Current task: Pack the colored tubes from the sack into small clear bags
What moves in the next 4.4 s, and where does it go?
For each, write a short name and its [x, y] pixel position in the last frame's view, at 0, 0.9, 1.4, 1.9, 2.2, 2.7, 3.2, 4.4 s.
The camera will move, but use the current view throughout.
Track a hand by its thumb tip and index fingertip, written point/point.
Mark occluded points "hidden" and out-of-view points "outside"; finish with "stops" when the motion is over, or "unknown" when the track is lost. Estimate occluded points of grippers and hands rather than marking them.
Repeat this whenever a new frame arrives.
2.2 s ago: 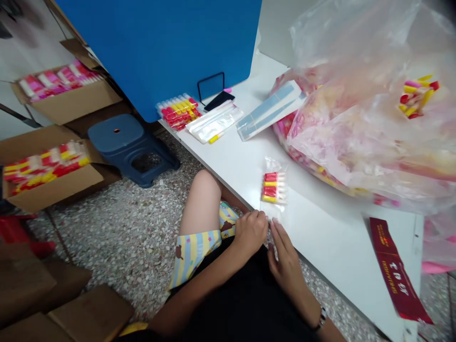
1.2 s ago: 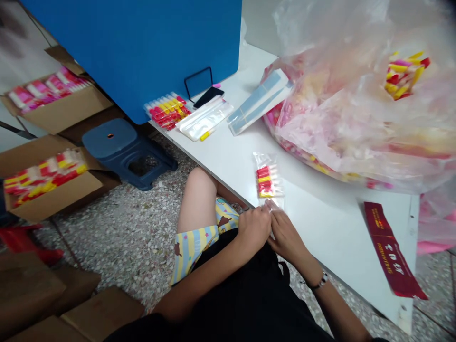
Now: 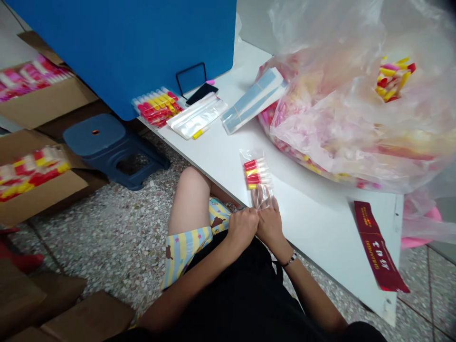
clear bag of red and yellow tubes: [256, 174] [248, 166] [247, 163] [250, 173] [248, 184] [246, 189] [233, 174] [226, 159]
left hand: [253, 214]/[251, 218] [252, 198]/[255, 185] [248, 194]/[252, 186] [273, 215]/[267, 199] [255, 180]/[260, 170] [253, 192]/[252, 174] [256, 209]/[267, 186] [255, 171]/[259, 162]
right hand: [253, 211]/[252, 189] [242, 205]/[245, 184] [240, 197]/[242, 176] [247, 216]/[244, 198] [258, 220]/[252, 202] [260, 224]/[257, 198] [249, 219]/[248, 194] [248, 199]/[241, 189]

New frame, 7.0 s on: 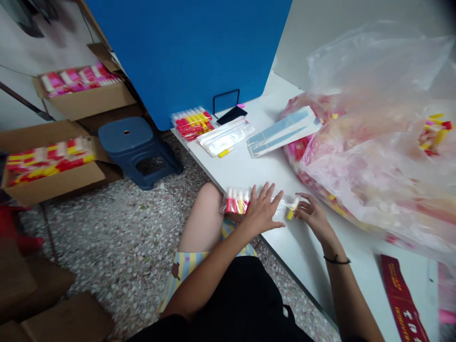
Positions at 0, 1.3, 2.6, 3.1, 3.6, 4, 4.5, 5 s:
clear bag of red and yellow tubes: [244, 201] [245, 202] [244, 203] [244, 204] [245, 203] [243, 200] [240, 196] [275, 225]
yellow tube with white cap: [293, 209] [285, 210] [272, 211] [267, 211] hidden hidden hidden [292, 220]
left hand: [285, 226]/[283, 193] [287, 224]/[284, 192] [272, 209]/[272, 192] [276, 221]/[273, 197] [275, 222]/[274, 198] [274, 221]/[275, 197] [274, 229]/[274, 197] [289, 209]/[287, 212]
right hand: [294, 210]/[297, 195] [295, 200]/[294, 194] [289, 207]/[286, 201] [279, 217]/[275, 200] [282, 215]/[278, 209] [284, 213]/[278, 209] [285, 213]/[277, 210] [313, 200]/[321, 186]

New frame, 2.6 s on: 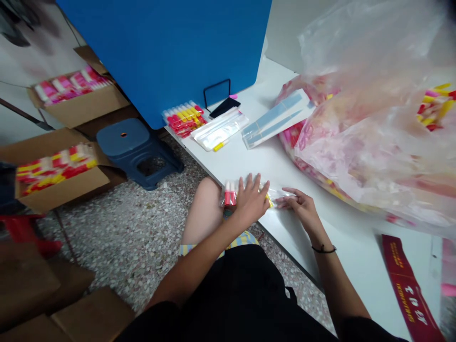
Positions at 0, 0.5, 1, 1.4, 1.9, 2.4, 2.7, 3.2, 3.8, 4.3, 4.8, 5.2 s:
clear bag of red and yellow tubes: [242, 195] [242, 196] [242, 195] [241, 193] [239, 191] [276, 219] [279, 209] [271, 207] [262, 225] [236, 223] [221, 184] [170, 119]
yellow tube with white cap: [269, 199] [264, 200] hidden hidden hidden [287, 206] [286, 192] [276, 186] [258, 200] [232, 200] [211, 169] hidden
left hand: [268, 198]/[268, 181] [273, 209]/[269, 186] [273, 210]/[270, 187] [272, 210]/[272, 186] [273, 217]/[271, 186] [283, 196]/[282, 199] [280, 187]/[274, 193] [265, 175]/[268, 184] [255, 195]/[255, 194] [228, 212]/[224, 203] [210, 180]/[205, 172] [204, 182]/[194, 173]
right hand: [285, 195]/[282, 189] [275, 204]/[272, 189] [278, 202]/[275, 197] [280, 200]/[275, 197] [281, 200]/[274, 198] [304, 185]/[313, 170] [298, 185]/[289, 192] [287, 187]/[277, 187] [265, 203]/[262, 195] [249, 203]/[240, 202] [221, 181]/[219, 172] [182, 116]/[178, 112]

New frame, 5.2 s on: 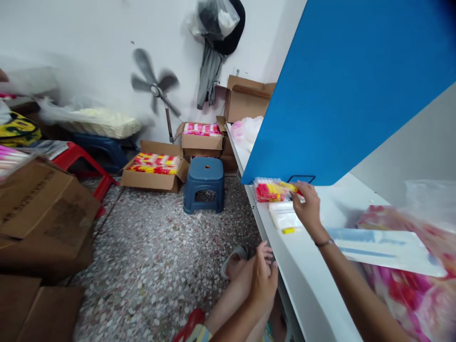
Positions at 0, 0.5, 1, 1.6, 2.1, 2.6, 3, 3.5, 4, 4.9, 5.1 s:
empty clear bag: hidden hidden [291, 211] [291, 211] [291, 211] [292, 212] [292, 211] [295, 211] [294, 212] [300, 212] [306, 211]
stack of clear bags: [286, 216] [286, 216] [286, 216] [286, 216] [286, 216] [286, 216] [286, 216] [286, 216] [286, 216] [286, 216] [301, 214]
left hand: [273, 260]/[265, 242] [273, 266]/[271, 249] [269, 269]/[270, 255] [271, 270]/[273, 256] [271, 271]/[274, 256] [270, 271]/[274, 256] [270, 269]/[274, 256] [272, 269]/[274, 256] [272, 268]/[276, 259] stops
right hand: [291, 194]/[286, 188] [266, 193]/[265, 182] [303, 207]/[316, 206] [318, 213]/[317, 212] [321, 214]/[318, 212] [320, 213]/[319, 209] [322, 211]/[320, 207] [331, 206]/[324, 203] [319, 213]/[320, 213] [328, 210]/[325, 206] [333, 199]/[339, 198]

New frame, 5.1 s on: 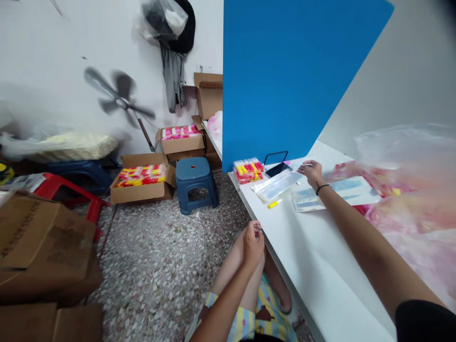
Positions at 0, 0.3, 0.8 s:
empty clear bag: [281, 182] [292, 171] [334, 131]
stack of clear bags: [277, 186] [285, 178] [293, 175]
right hand: [300, 167]/[304, 165] [311, 147]/[320, 144] [369, 105]/[360, 105]

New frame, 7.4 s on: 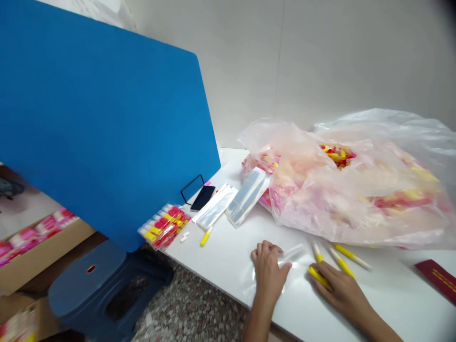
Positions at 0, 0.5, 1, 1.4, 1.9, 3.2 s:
empty clear bag: [274, 268] [268, 287] [272, 274] [282, 280] [281, 286] [285, 290]
yellow tube with white cap: [322, 280] [334, 267] [351, 262] [344, 264] [332, 254] [324, 275]
left hand: [288, 263]/[283, 251] [275, 271]/[270, 261] [280, 257]/[276, 265] [289, 265]/[289, 259] [287, 262]/[290, 255] [318, 274]/[308, 267]
right hand: [316, 277]/[312, 270] [329, 275]/[329, 266] [342, 263]/[348, 257] [345, 263]/[354, 269] [335, 251]/[340, 240] [324, 266]/[319, 251]

